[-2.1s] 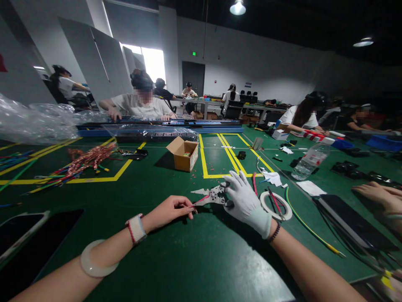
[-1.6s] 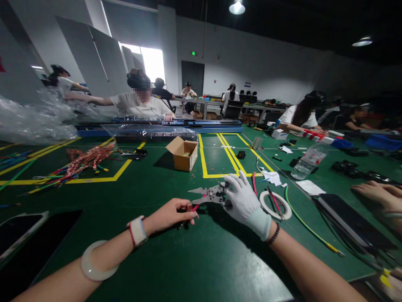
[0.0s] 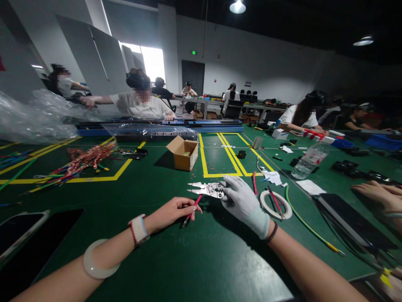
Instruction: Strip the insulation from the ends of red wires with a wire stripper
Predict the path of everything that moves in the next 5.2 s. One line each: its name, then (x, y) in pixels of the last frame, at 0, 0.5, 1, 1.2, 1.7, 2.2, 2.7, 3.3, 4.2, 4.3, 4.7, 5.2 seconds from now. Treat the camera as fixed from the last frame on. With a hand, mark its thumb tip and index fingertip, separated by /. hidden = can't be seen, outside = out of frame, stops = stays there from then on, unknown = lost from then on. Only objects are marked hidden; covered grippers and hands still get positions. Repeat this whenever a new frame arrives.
metal wire stripper: (215, 190) (212, 193) (215, 184) (210, 164) (195, 135) (221, 171) (219, 183) (216, 191) (216, 198) (217, 198) (218, 192) (229, 180)
short red wire with ring terminal: (193, 209) (194, 212) (192, 203) (191, 201) (191, 200) (186, 195) (189, 198) (190, 200) (189, 189) (189, 188) (193, 186) (183, 179)
left hand: (199, 207)/(201, 212) (203, 214)/(196, 217) (200, 204)/(199, 208) (198, 202)/(198, 205) (195, 200)/(198, 205) (191, 194)/(195, 194) (192, 198)/(195, 197) (196, 201)/(199, 201) (192, 192)/(193, 198) (192, 193)/(195, 193) (193, 192)/(194, 195) (183, 184)/(185, 188)
right hand: (227, 197)/(221, 192) (219, 202)/(219, 198) (220, 193)/(223, 196) (218, 171)/(219, 171) (202, 135)/(199, 134) (223, 180)/(226, 184) (226, 192)/(227, 196) (220, 199)/(223, 203) (224, 213)/(235, 226) (224, 212)/(236, 225) (223, 203)/(231, 216) (230, 188)/(228, 200)

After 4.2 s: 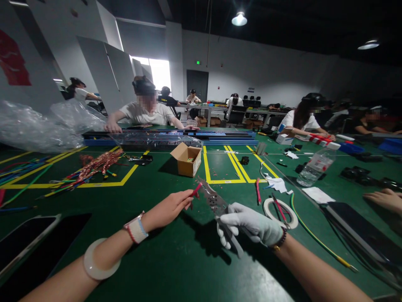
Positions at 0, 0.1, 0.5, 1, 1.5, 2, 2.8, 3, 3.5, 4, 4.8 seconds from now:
metal wire stripper: (218, 206) (219, 205) (220, 199) (231, 186) (222, 196) (220, 196) (219, 199) (219, 199) (219, 200) (219, 199) (222, 199)
short red wire with ring terminal: (192, 195) (192, 195) (195, 193) (186, 185) (191, 202) (198, 202) (197, 203) (197, 203) (195, 203) (192, 204) (194, 211)
left hand: (194, 199)/(195, 205) (194, 200)/(197, 199) (195, 199)/(197, 202) (185, 190)/(187, 194) (193, 202)/(194, 205) (194, 203)/(196, 208) (194, 204)/(194, 209) (193, 204)/(193, 210) (194, 203)/(192, 211) (194, 203)/(193, 211) (199, 210)/(198, 215)
right hand: (225, 221)/(237, 234) (226, 220)/(237, 234) (224, 211)/(232, 224) (232, 195)/(231, 207) (232, 200)/(224, 192) (231, 201)/(224, 190) (230, 204)/(228, 199) (229, 204)/(229, 201) (230, 204)/(230, 203) (229, 203)/(230, 203) (230, 196)/(224, 190)

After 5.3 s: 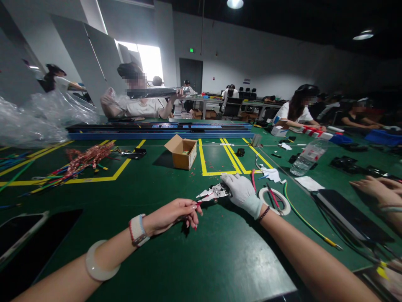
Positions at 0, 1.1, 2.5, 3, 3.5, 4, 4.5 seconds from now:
metal wire stripper: (220, 191) (217, 191) (214, 190) (210, 190) (208, 190) (208, 190) (213, 188)
short red wire with ring terminal: (195, 206) (193, 209) (190, 214) (192, 214) (194, 214) (194, 213) (195, 210)
right hand: (228, 188)/(221, 179) (228, 185)/(220, 177) (231, 187)/(215, 173) (226, 194)/(215, 173) (223, 190)/(215, 176) (220, 189)/(216, 182) (227, 186)/(219, 178)

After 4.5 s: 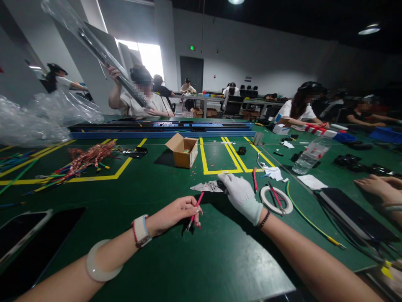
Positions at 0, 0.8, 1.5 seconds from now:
metal wire stripper: (214, 187) (194, 132) (227, 171)
right hand: (228, 185)/(220, 177) (194, 129)/(187, 126) (233, 178)/(227, 163)

